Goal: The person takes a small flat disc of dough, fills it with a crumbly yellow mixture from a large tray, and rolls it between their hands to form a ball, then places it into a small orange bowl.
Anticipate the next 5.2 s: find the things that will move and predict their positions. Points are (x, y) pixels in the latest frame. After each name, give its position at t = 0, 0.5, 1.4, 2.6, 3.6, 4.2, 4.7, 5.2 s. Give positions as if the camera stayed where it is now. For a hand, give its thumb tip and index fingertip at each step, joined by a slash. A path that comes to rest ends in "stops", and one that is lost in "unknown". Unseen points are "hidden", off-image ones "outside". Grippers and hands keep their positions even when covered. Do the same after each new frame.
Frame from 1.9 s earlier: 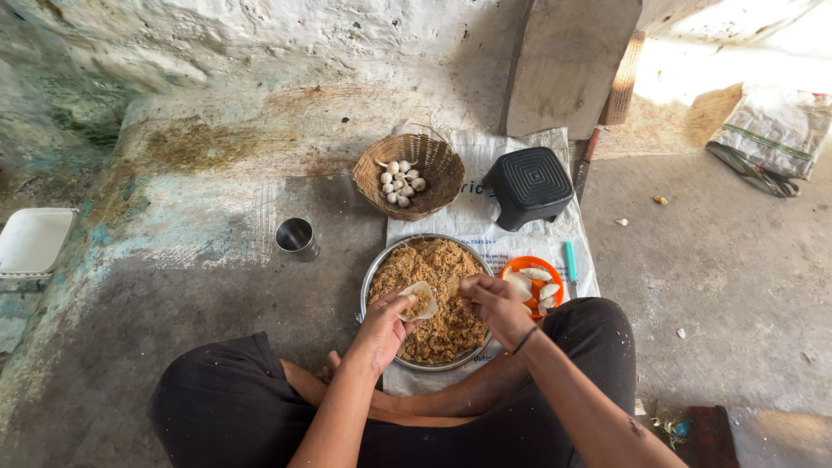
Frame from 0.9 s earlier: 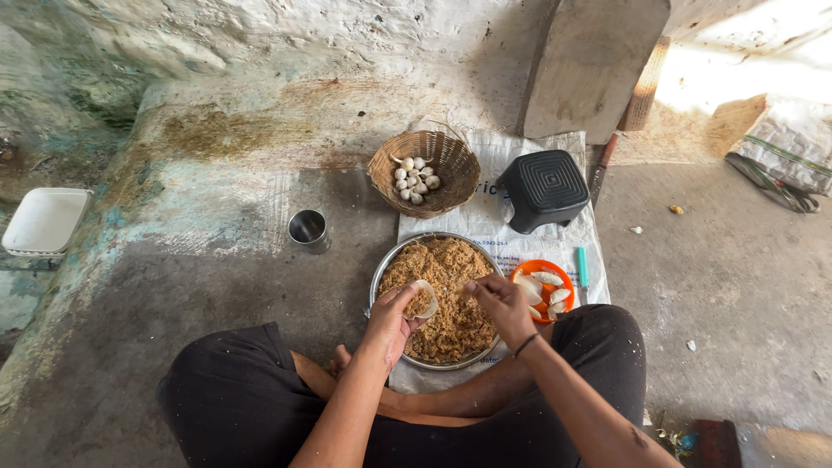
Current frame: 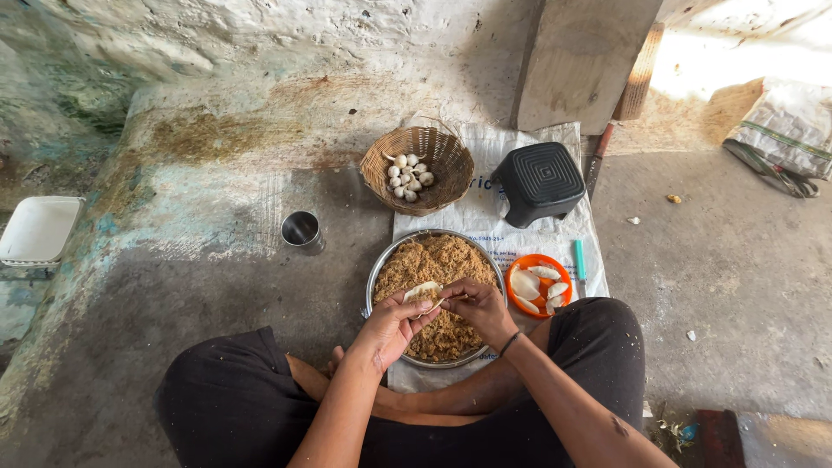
left hand: (426, 301)/(430, 289) (426, 303)/(428, 287) (415, 288)/(421, 280) (416, 292)/(426, 283) (418, 297)/(428, 277) (420, 303)/(431, 277) (414, 293)/(417, 269) (432, 299)/(441, 273)
right hand: (445, 304)/(441, 297) (440, 303)/(443, 284) (433, 292)/(431, 279) (436, 293)/(429, 284) (431, 294)/(420, 288) (440, 299)/(426, 294) (431, 302)/(418, 294) (434, 283)/(428, 274)

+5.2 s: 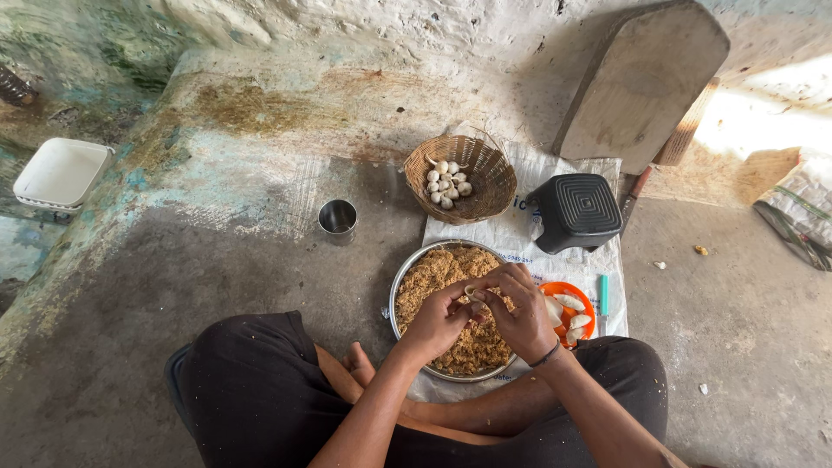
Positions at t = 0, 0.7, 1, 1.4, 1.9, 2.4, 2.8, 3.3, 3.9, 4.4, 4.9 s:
dough disc folded into a dumpling: (468, 296) (478, 292) (474, 287) (467, 286) (454, 287) (527, 298) (587, 293) hidden hidden hidden hidden
dough disc folded into a dumpling: (549, 309) (549, 309) (549, 309) (549, 309) (549, 309) (549, 309) (549, 309) (549, 309) hidden hidden (568, 298)
left hand: (473, 309)/(485, 284) (479, 299)/(485, 282) (480, 299)/(478, 288) (475, 295)/(474, 284) (447, 284)/(451, 278) (466, 304)/(476, 312) (461, 311)/(462, 305) (461, 308)/(457, 307) (459, 303)/(459, 302) stops
right hand: (484, 293)/(480, 284) (488, 295)/(481, 284) (490, 292)/(485, 282) (504, 278)/(503, 289) (471, 319)/(474, 298) (519, 310)/(526, 298) (585, 306)/(592, 292) (555, 310)/(551, 291) (539, 306)/(549, 301) (543, 301)/(550, 302) (571, 291)/(571, 294)

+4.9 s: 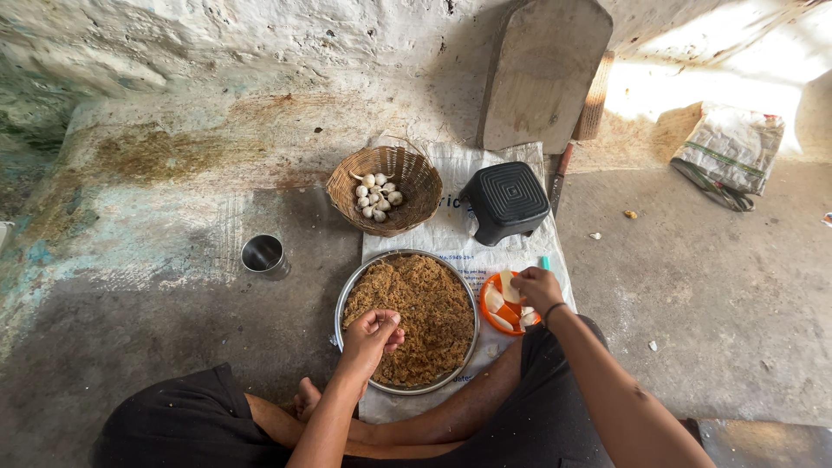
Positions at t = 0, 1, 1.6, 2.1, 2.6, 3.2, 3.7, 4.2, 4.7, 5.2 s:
dough disc folded into a dumpling: (511, 287) (376, 310) (380, 331) (390, 335) (393, 322) (383, 329) (384, 331) (382, 330) (374, 332) (376, 335)
left hand: (395, 316)/(400, 318) (376, 307)/(380, 302) (379, 325)/(379, 321) (387, 337)/(396, 319) (396, 328)/(403, 314) (387, 324)/(388, 314) (388, 326)/(389, 315) (381, 321)/(384, 317) (374, 320)/(379, 318) (374, 324)/(380, 321)
right hand: (512, 280)/(514, 283) (442, 337)/(440, 312) (443, 353)/(447, 348) (404, 339)/(383, 328) (408, 325)/(400, 316) (414, 333)/(414, 314) (422, 324)/(416, 315) (435, 331)/(424, 316) (632, 341)/(667, 370) (676, 408)/(694, 424)

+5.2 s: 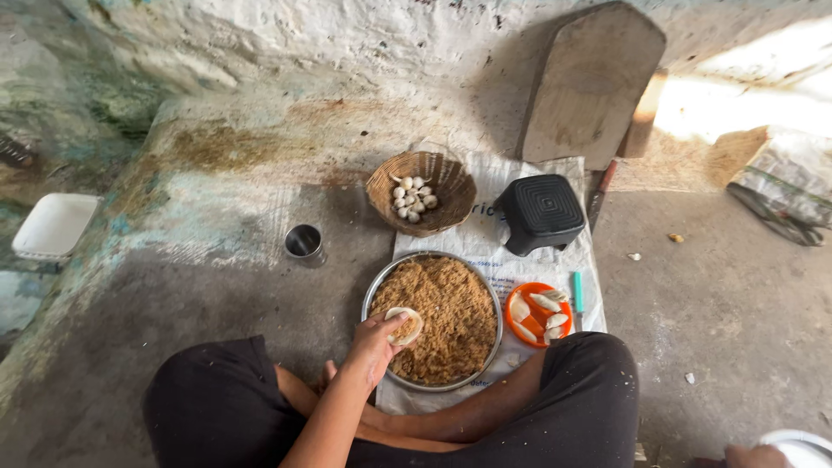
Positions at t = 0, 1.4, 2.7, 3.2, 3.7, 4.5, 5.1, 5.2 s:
dough disc folded into a dumpling: (403, 325) (415, 325) (415, 321) (413, 323) (416, 332) stops
empty round steel plate: (797, 456) (537, 196) stops
left hand: (402, 314)/(408, 312) (417, 326)/(426, 316) (419, 318)/(431, 316) (420, 317)/(431, 317) (419, 329)/(434, 319) (422, 332)/(439, 315) (421, 332)/(435, 307) (421, 335)/(435, 307)
right hand: (716, 442)/(736, 462) (439, 332)/(433, 320) (446, 321)/(435, 315) (442, 325)/(429, 314) (442, 328)/(432, 322) (440, 330)/(426, 323) (438, 336)/(423, 318) (438, 340)/(423, 329)

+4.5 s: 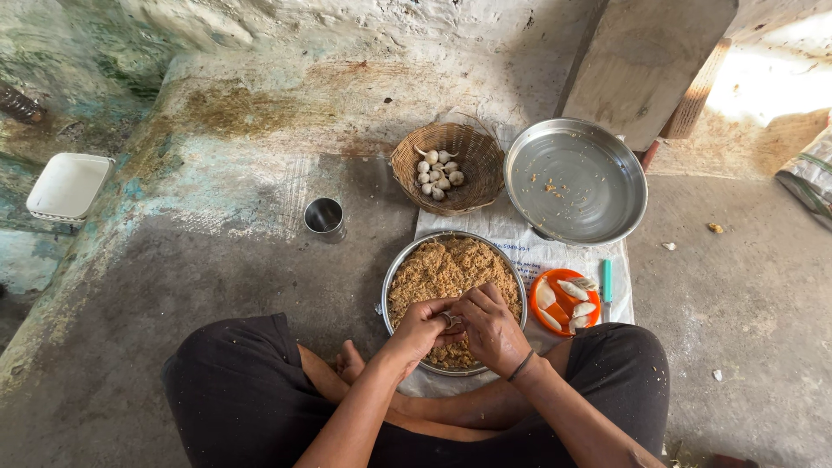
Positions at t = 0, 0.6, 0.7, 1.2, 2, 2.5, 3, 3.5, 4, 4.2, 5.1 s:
dough disc folded into a dumpling: (445, 319) (449, 315) (446, 315) (452, 302) (456, 305) (461, 310) (478, 304) hidden hidden hidden (571, 322)
left hand: (447, 320)/(465, 303) (447, 320)/(461, 295) (446, 323)/(461, 294) (462, 310)/(466, 306) (462, 313)/(457, 306) (460, 317)/(465, 306) (465, 305)/(466, 296) (468, 303)/(458, 292) (466, 301)/(459, 290) (465, 303)/(459, 292) (460, 314)/(461, 311)
right hand: (468, 320)/(455, 312) (467, 326)/(452, 308) (466, 330)/(451, 318) (475, 307)/(464, 296) (470, 308)/(465, 298) (471, 308)/(465, 301) (481, 321)/(480, 303) (546, 278)/(549, 280) (539, 278)/(536, 287) (550, 276)/(547, 282) (485, 303)/(482, 301)

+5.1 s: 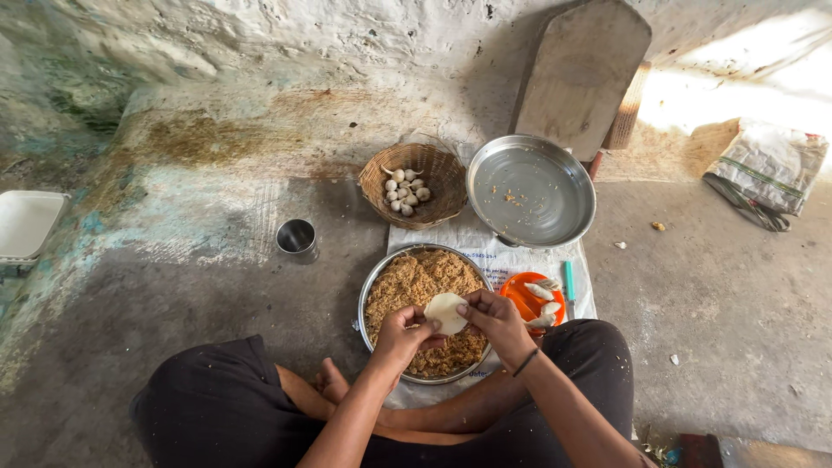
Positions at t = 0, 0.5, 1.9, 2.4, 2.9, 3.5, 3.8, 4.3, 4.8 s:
flat round dough disc: (446, 313) (444, 310) hidden (410, 308) (410, 315) (414, 321) (415, 310) (415, 308) (411, 315)
flat round dough disc: (449, 312) (451, 311) (559, 303) stops
left hand: (438, 322)/(439, 318) (428, 312)/(438, 310) (406, 298)/(410, 299) (416, 306)/(416, 297) (402, 317)/(408, 299) (417, 322)/(424, 302) (418, 315)/(427, 299) (415, 306)/(420, 296) (415, 306)/(416, 299)
right hand: (461, 309)/(459, 308) (468, 310)/(474, 302) (446, 302)/(447, 296) (433, 358)/(434, 333) (446, 358)/(439, 351) (429, 319)/(412, 303) (433, 309)/(425, 302) (458, 326)/(455, 319) (439, 360)/(440, 356)

